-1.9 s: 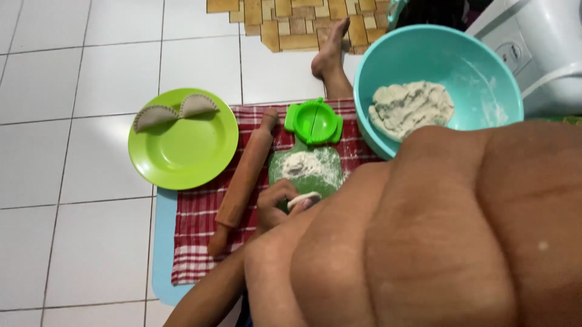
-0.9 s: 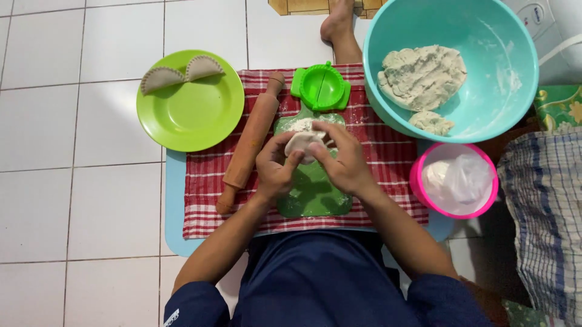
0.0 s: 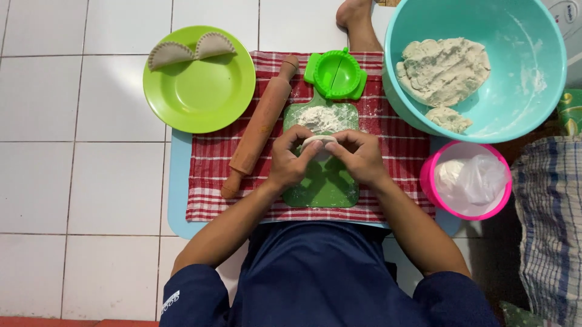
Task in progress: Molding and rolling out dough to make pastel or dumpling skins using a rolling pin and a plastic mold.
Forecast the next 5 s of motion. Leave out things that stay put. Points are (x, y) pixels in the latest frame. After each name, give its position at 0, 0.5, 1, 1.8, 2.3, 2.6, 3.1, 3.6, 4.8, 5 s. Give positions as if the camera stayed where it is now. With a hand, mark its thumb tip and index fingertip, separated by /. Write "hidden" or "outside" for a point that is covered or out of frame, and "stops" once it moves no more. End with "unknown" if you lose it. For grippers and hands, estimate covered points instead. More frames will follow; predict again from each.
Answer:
small flat dough disc: (319, 143) (322, 147) (318, 137) (288, 128) (283, 125) (283, 125) (286, 129) stops
left hand: (319, 143)/(316, 140) (321, 148)/(318, 152) (324, 144)/(316, 126) (295, 127)/(285, 119) (288, 132)/(278, 121) (287, 131)/(278, 119) (293, 130)/(284, 122) (292, 131)/(283, 123) (295, 130)/(286, 122) (296, 130)/(288, 122)
right hand: (328, 147)/(326, 146) (327, 154)/(330, 155) (332, 140)/(329, 131) (308, 145)/(333, 116) (309, 118)/(300, 104) (311, 122)/(307, 112) (300, 120)/(300, 123) (306, 126)/(299, 127) (329, 139)/(331, 138) (331, 161)/(328, 163)

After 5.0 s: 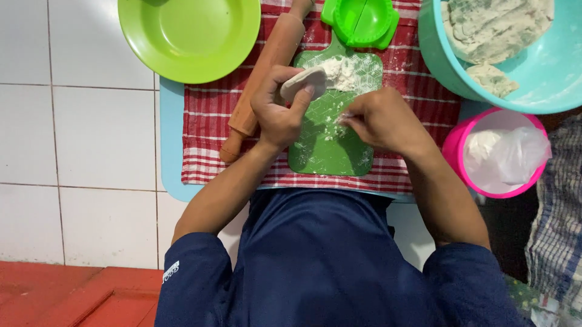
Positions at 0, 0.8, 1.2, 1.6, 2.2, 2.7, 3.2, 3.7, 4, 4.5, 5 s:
left hand: (312, 84)/(304, 72) (315, 91)/(309, 77) (315, 93)/(310, 79) (315, 87)/(309, 76) (315, 87)/(309, 77) (316, 89)/(310, 78) (314, 94)/(309, 81) (314, 94)/(309, 78) (316, 94)/(311, 80) (317, 88)/(312, 77) (323, 88)/(301, 54)
right hand: (348, 122)/(346, 124) (311, 150)/(328, 107) (309, 150)/(332, 105) (313, 168)/(331, 128) (320, 138)/(336, 110) (350, 91)/(354, 81) (341, 120)/(345, 117) (310, 167)/(325, 121) (316, 149)/(337, 105) (334, 150)/(349, 118) (326, 121)/(338, 96)

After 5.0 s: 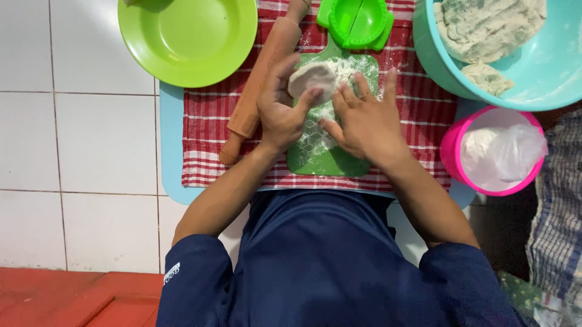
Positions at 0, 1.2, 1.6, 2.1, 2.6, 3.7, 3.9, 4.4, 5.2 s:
small flat dough disc: (312, 83) (342, 104) (345, 110) (346, 115) (337, 125) (332, 118) (332, 118) (332, 116) (351, 107)
wooden rolling pin: (265, 78) hidden hidden hidden hidden (271, 72) (273, 68) (300, 80) (326, 121)
left hand: (322, 86)/(300, 52) (344, 98)/(341, 96) (345, 104)/(343, 103) (341, 104)/(336, 111) (333, 117)/(340, 94) (277, 105)/(248, 90) (277, 98)/(249, 86) (283, 102)/(276, 68) (324, 154)/(298, 97)
right hand: (325, 120)/(337, 95) (347, 112)/(347, 100) (349, 114)/(347, 107) (351, 114)/(351, 107) (345, 115)/(345, 111) (344, 110)/(345, 107) (349, 103)/(352, 82) (306, 164)/(317, 119) (351, 125)/(380, 86)

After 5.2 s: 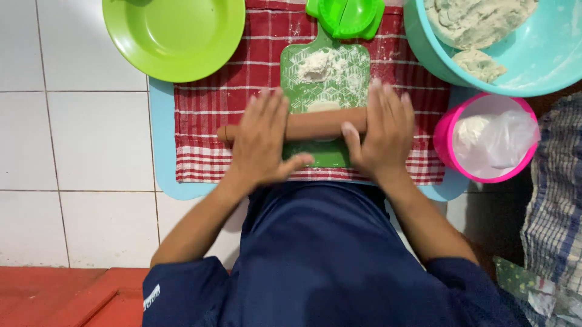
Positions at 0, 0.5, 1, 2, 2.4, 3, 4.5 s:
wooden rolling pin: (316, 125) (309, 97) (318, 114) (310, 108) (317, 128) (323, 138) (323, 138)
left hand: (315, 158)/(286, 101) (315, 102)/(283, 51) (321, 127)/(292, 74) (320, 112)/(277, 67) (323, 161)/(294, 97) (323, 186)/(299, 116) (320, 192)/(304, 120)
right hand: (342, 127)/(370, 86) (338, 65)/(372, 25) (342, 102)/(377, 61) (334, 79)/(367, 31) (337, 128)/(370, 82) (339, 151)/(372, 107) (337, 151)/(365, 102)

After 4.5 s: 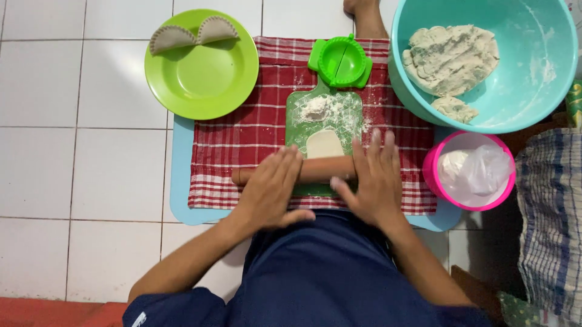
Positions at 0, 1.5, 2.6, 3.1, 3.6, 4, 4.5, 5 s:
small flat dough disc: (325, 149) (344, 153) (316, 142) stops
wooden rolling pin: (318, 170) (312, 199) (315, 143) (314, 151) (317, 154) (313, 130) (319, 164) (320, 160)
left hand: (315, 220)/(300, 153) (294, 198)/(303, 190) (306, 157)/(309, 132) (326, 163)/(291, 116) (330, 182)/(296, 127) (316, 128)/(292, 95) (326, 208)/(292, 145) (329, 208)/(290, 145)
right hand: (332, 183)/(355, 139) (356, 155)/(355, 154) (348, 116)/(361, 92) (348, 135)/(368, 100) (346, 147)/(363, 112) (336, 104)/(359, 70) (344, 167)/(367, 134) (346, 152)/(362, 117)

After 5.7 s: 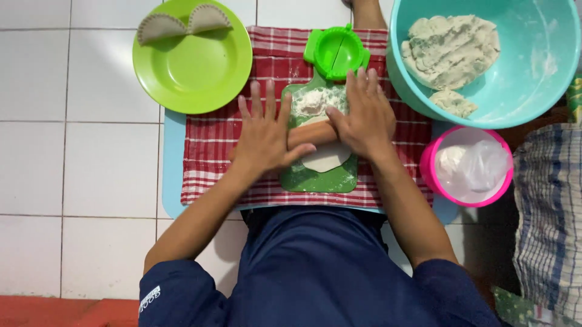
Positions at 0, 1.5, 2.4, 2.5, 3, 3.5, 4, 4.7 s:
small flat dough disc: (326, 153) (326, 153) (311, 150) (311, 153) (360, 148) (323, 165) (320, 152) (320, 152)
wooden rolling pin: (312, 135) (321, 173) (323, 183) (323, 183) (313, 193) (298, 145) (306, 135) (305, 125)
left hand: (313, 147)/(287, 92) (317, 188)/(307, 161) (316, 200)/(313, 171) (317, 199)/(312, 172) (303, 192)/(298, 176) (295, 169)/(284, 134) (297, 151)/(296, 122) (309, 124)/(282, 73)
right hand: (326, 108)/(351, 71) (329, 144)/(342, 120) (318, 140)/(322, 125) (318, 140)/(320, 132) (373, 140)/(367, 135) (341, 147)/(344, 139) (342, 105)/(348, 88) (328, 88)/(346, 59)

